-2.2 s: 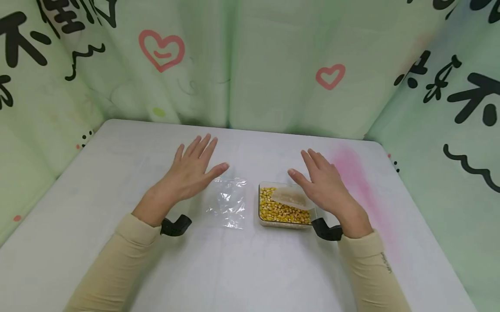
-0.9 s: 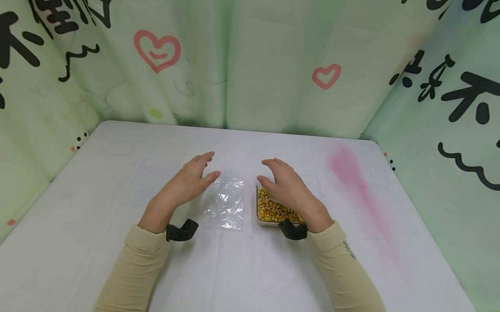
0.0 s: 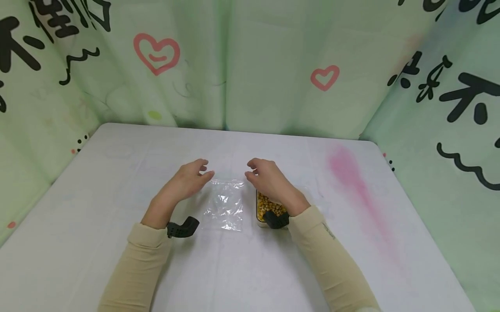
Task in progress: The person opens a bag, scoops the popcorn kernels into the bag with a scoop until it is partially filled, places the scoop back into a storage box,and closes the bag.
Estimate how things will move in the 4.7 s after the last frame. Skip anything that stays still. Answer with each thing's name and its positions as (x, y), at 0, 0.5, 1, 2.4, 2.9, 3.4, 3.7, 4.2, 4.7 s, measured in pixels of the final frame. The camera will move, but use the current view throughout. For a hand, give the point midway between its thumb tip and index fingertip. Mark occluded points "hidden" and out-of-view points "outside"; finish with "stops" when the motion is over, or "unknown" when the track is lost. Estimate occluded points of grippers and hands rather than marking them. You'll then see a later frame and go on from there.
clear plastic zip bag: (225, 205) (225, 205) (226, 205) (229, 202) (231, 196) (233, 185) (234, 182) (235, 178) (236, 174)
left hand: (218, 167) (217, 174) (218, 180) (221, 180) (225, 172) (236, 167) (237, 169) (235, 173) (235, 167)

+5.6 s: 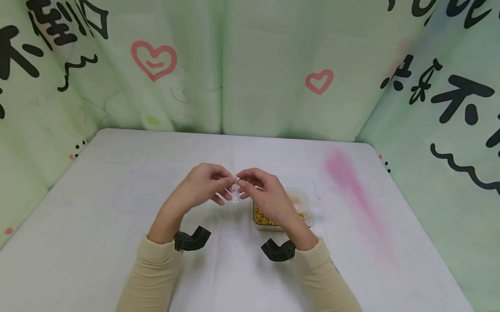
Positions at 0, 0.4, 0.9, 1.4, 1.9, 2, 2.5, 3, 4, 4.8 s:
clear plastic zip bag: (235, 184) (237, 185) (238, 186) (239, 183) (244, 184) (245, 184) (247, 188) (247, 189) (242, 186) (242, 181)
left hand: (242, 182) (244, 185) (247, 188) (249, 197) (253, 198) (254, 197) (252, 184) (253, 185) (249, 178) (253, 178)

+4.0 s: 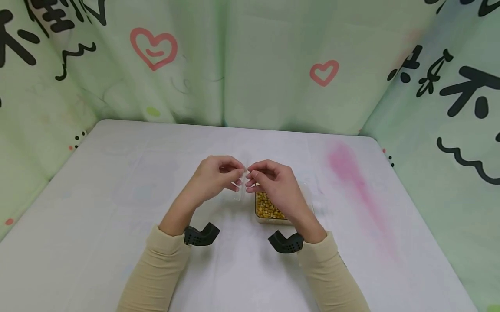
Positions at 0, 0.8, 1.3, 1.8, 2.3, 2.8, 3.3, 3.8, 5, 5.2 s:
left hand: (252, 172) (256, 172) (256, 173) (255, 174) (254, 172) (257, 173) (257, 174) (260, 175) (260, 179) (260, 180)

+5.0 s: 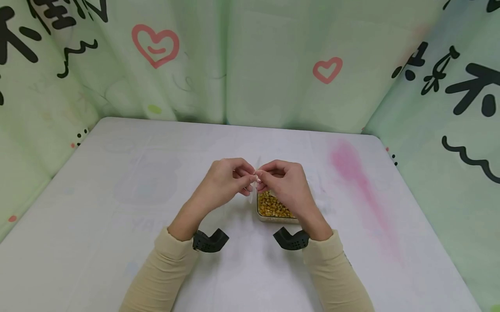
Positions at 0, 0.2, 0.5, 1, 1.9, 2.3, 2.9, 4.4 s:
left hand: (262, 178) (262, 179) (262, 180) (261, 180) (263, 178) (261, 176) (253, 173) (256, 172)
right hand: (263, 173) (262, 174) (263, 174) (264, 176) (264, 172) (265, 173) (271, 173) (273, 169)

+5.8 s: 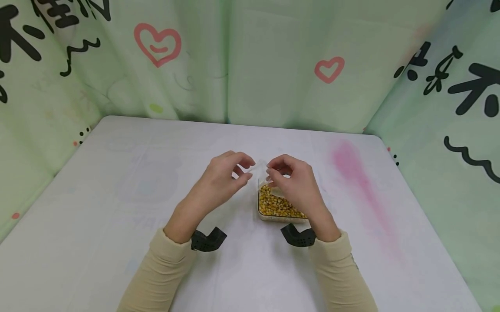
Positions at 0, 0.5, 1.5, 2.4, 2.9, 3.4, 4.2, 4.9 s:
left hand: (259, 171) (274, 178) (262, 174) (275, 182) (275, 180) (276, 178) (271, 179) (268, 177)
right hand: (275, 170) (275, 170) (279, 168) (275, 171) (276, 170) (277, 169) (279, 166) (294, 165)

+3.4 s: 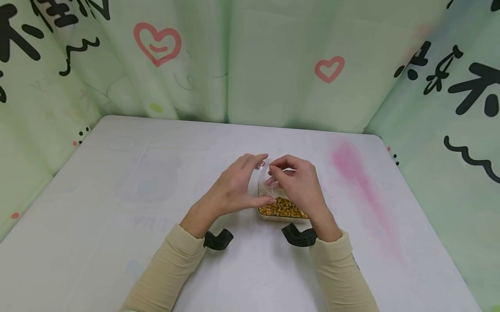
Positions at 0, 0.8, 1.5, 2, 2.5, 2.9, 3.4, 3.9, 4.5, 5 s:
translucent plastic scoop: (281, 192) (281, 192) (281, 192) (281, 192) (281, 192) (281, 192) (281, 192) (303, 194) (307, 191) (300, 188)
right hand: (277, 169) (279, 166) (294, 165) (312, 165) (335, 168) (347, 172) (337, 182) (330, 194) (338, 180) (332, 174)

